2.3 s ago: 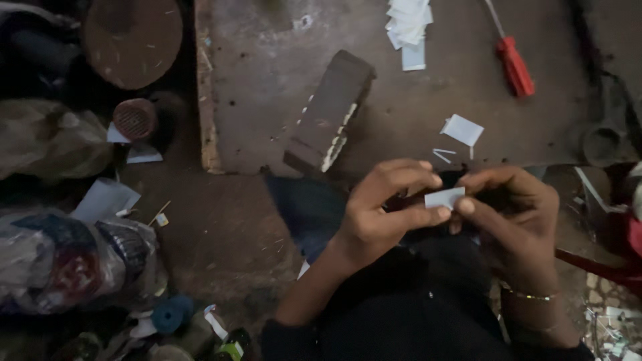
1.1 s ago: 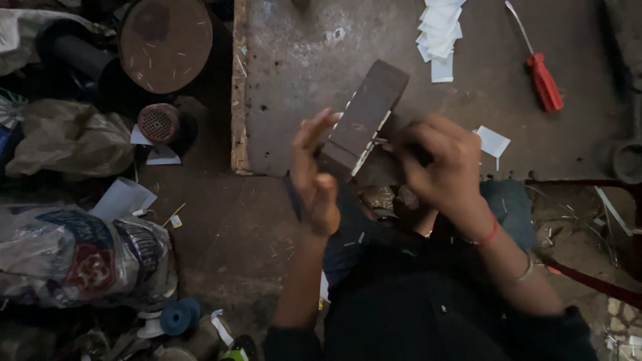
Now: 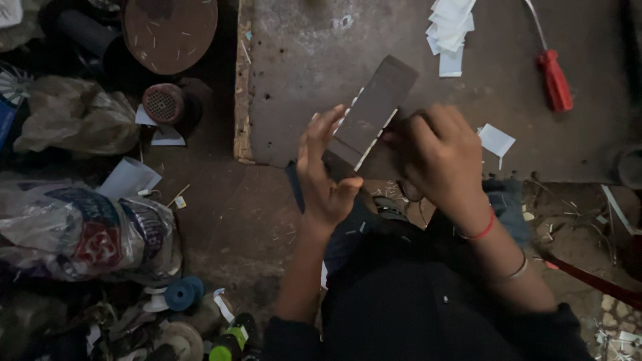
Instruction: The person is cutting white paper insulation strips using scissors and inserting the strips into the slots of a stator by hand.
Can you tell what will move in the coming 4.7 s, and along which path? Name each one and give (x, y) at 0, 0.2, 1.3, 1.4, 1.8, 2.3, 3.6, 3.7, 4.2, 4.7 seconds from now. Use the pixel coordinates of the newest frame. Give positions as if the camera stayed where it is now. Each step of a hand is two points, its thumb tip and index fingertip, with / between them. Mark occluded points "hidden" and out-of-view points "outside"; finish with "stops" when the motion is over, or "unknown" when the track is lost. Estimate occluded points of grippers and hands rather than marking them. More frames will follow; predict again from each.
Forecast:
large dark metal scissors: (632, 120) (632, 120) (626, 159) (601, 182) (511, 228) (480, 217) (482, 225) (483, 225) (485, 219) (484, 220)
dark metal stator: (372, 113) (372, 121) (384, 120) stops
white paper insulation strip: (450, 63) (450, 63) (451, 124) (458, 128) (460, 130) (473, 140) (479, 145) (484, 148) (489, 149) (494, 156)
left hand: (356, 183)/(337, 112) (356, 187)/(341, 117) (456, 140)/(448, 136) (455, 144)/(455, 133) (454, 131)/(468, 119) (467, 141)/(480, 129) (473, 146)/(489, 137) (475, 147)/(489, 142) (481, 150)/(495, 144) (484, 148)/(501, 138)
right hand: (390, 136)/(411, 129) (398, 137)/(411, 125) (591, 214)/(632, 195) (556, 234)/(598, 209) (508, 285)/(471, 255) (472, 279)/(444, 249) (470, 283)/(444, 248) (470, 283)/(444, 249) (463, 274)/(445, 241) (450, 266)/(444, 241)

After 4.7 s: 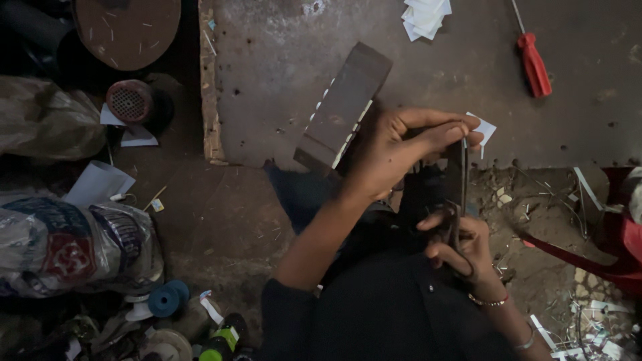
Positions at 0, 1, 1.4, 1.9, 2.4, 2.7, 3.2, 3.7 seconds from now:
large dark metal scissors: (459, 203) (627, 136) stops
dark metal stator: (343, 107) (343, 107) (343, 107) (343, 107) (343, 107) (345, 103) (345, 100) (355, 89)
white paper insulation strip: (464, 137) (464, 188) (452, 191) (433, 211) (371, 125) (366, 117) hidden hidden
left hand: (454, 130)/(470, 119) (442, 187)/(444, 161) (431, 197)/(435, 173) (432, 221)/(427, 208) (276, 174)/(286, 111) (274, 158)/(323, 84) (277, 157)/(333, 85) (331, 140)/(336, 114)
right hand: (429, 250)/(423, 226) (490, 185)/(492, 189) (458, 203)/(469, 193) (448, 226)/(448, 206) (399, 135)/(392, 123) (381, 124)/(381, 119) (400, 119)/(407, 110) (404, 159)/(412, 155)

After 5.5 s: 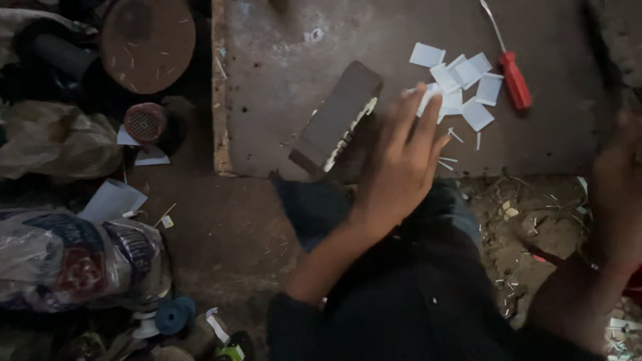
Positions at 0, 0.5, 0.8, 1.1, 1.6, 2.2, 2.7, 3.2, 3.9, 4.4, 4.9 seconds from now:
large dark metal scissors: (614, 75) (621, 130) (611, 175) (576, 191) (472, 221) (471, 227) (498, 236) (470, 231) (469, 231) (475, 228) (478, 228)
white paper insulation strip: (488, 89) (488, 89) (491, 91) (495, 93) (467, 136) (465, 157) (449, 160) (455, 157) (459, 163) (470, 166) (475, 164)
pile of white paper strips: (450, 80) (444, 66) (434, 72) stops
left hand: (441, 144)/(434, 105) (473, 101)/(479, 75) (487, 110)/(494, 91) (498, 102)/(502, 93) (452, 134)/(468, 123) (458, 162)/(469, 144) (446, 141)/(436, 125) (444, 157)/(460, 148) (452, 162)/(464, 153) (461, 163)/(473, 155) (467, 161)/(479, 153)

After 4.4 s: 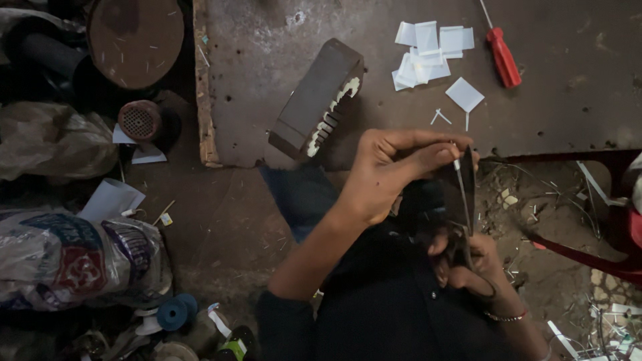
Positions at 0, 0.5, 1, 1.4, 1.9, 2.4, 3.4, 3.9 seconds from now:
large dark metal scissors: (463, 221) (467, 220) (465, 209) (464, 197) (473, 180) (464, 161) (510, 210) (545, 189)
white paper insulation strip: (455, 156) (461, 154) (444, 129) (453, 125) (463, 102) (442, 77) (378, 80) (386, 89)
left hand: (447, 153)/(460, 145) (453, 151)/(466, 142) (439, 129)/(455, 115) (446, 127)/(460, 112) (452, 98)/(469, 81) (437, 79)/(457, 70) (387, 76)/(411, 25) (411, 106)/(411, 80)
right hand: (455, 281)/(434, 250) (447, 271)/(436, 249) (463, 267)/(437, 243) (453, 258)/(437, 235) (453, 238)/(455, 227) (442, 231)/(453, 222) (483, 263)/(491, 237) (535, 242)/(563, 204)

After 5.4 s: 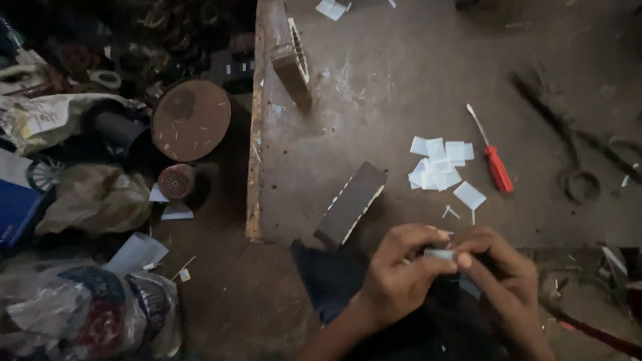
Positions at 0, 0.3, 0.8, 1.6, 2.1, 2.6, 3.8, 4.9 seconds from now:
dark metal stator: (350, 205) (350, 205) (350, 205) (340, 187) (339, 183) (335, 185) (335, 188) (340, 179)
white paper insulation strip: (439, 256) (440, 253) (433, 265) (362, 204) (365, 206) (361, 203) hidden hidden
left hand: (448, 266)/(447, 257) (425, 256)/(424, 234) (431, 278)/(428, 265) (312, 237)/(314, 176) (316, 240)/(324, 175) (313, 239)/(323, 178) (314, 242)/(315, 180) (352, 237)/(320, 185)
right hand: (464, 257)/(458, 252) (459, 251)/(458, 239) (446, 264)/(442, 252) (370, 206)/(375, 203) (376, 207)/(387, 197) (375, 207)/(385, 200) (366, 204)/(379, 203) (386, 193)/(398, 205)

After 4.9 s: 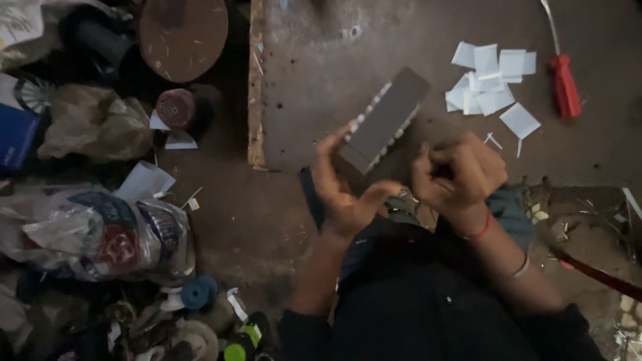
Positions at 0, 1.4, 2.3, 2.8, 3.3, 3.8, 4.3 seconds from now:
large dark metal scissors: outside outside outside outside outside (640, 203) (534, 220)
dark metal stator: (384, 120) (374, 131) (379, 142) (385, 134) stops
white paper insulation strip: hidden hidden hidden (484, 220) (474, 143) (474, 136) (488, 132)
left hand: (387, 190)/(351, 126) (388, 185)/(352, 127) (386, 184)/(348, 129) (471, 223)/(472, 212) (467, 142)/(479, 126) (462, 138)/(478, 122) (481, 133)/(496, 120)
right hand: (427, 140)/(441, 155) (391, 154)/(401, 146) (387, 171)/(402, 154) (488, 231)/(486, 223) outside (566, 258)/(597, 233) (521, 273)/(477, 225)

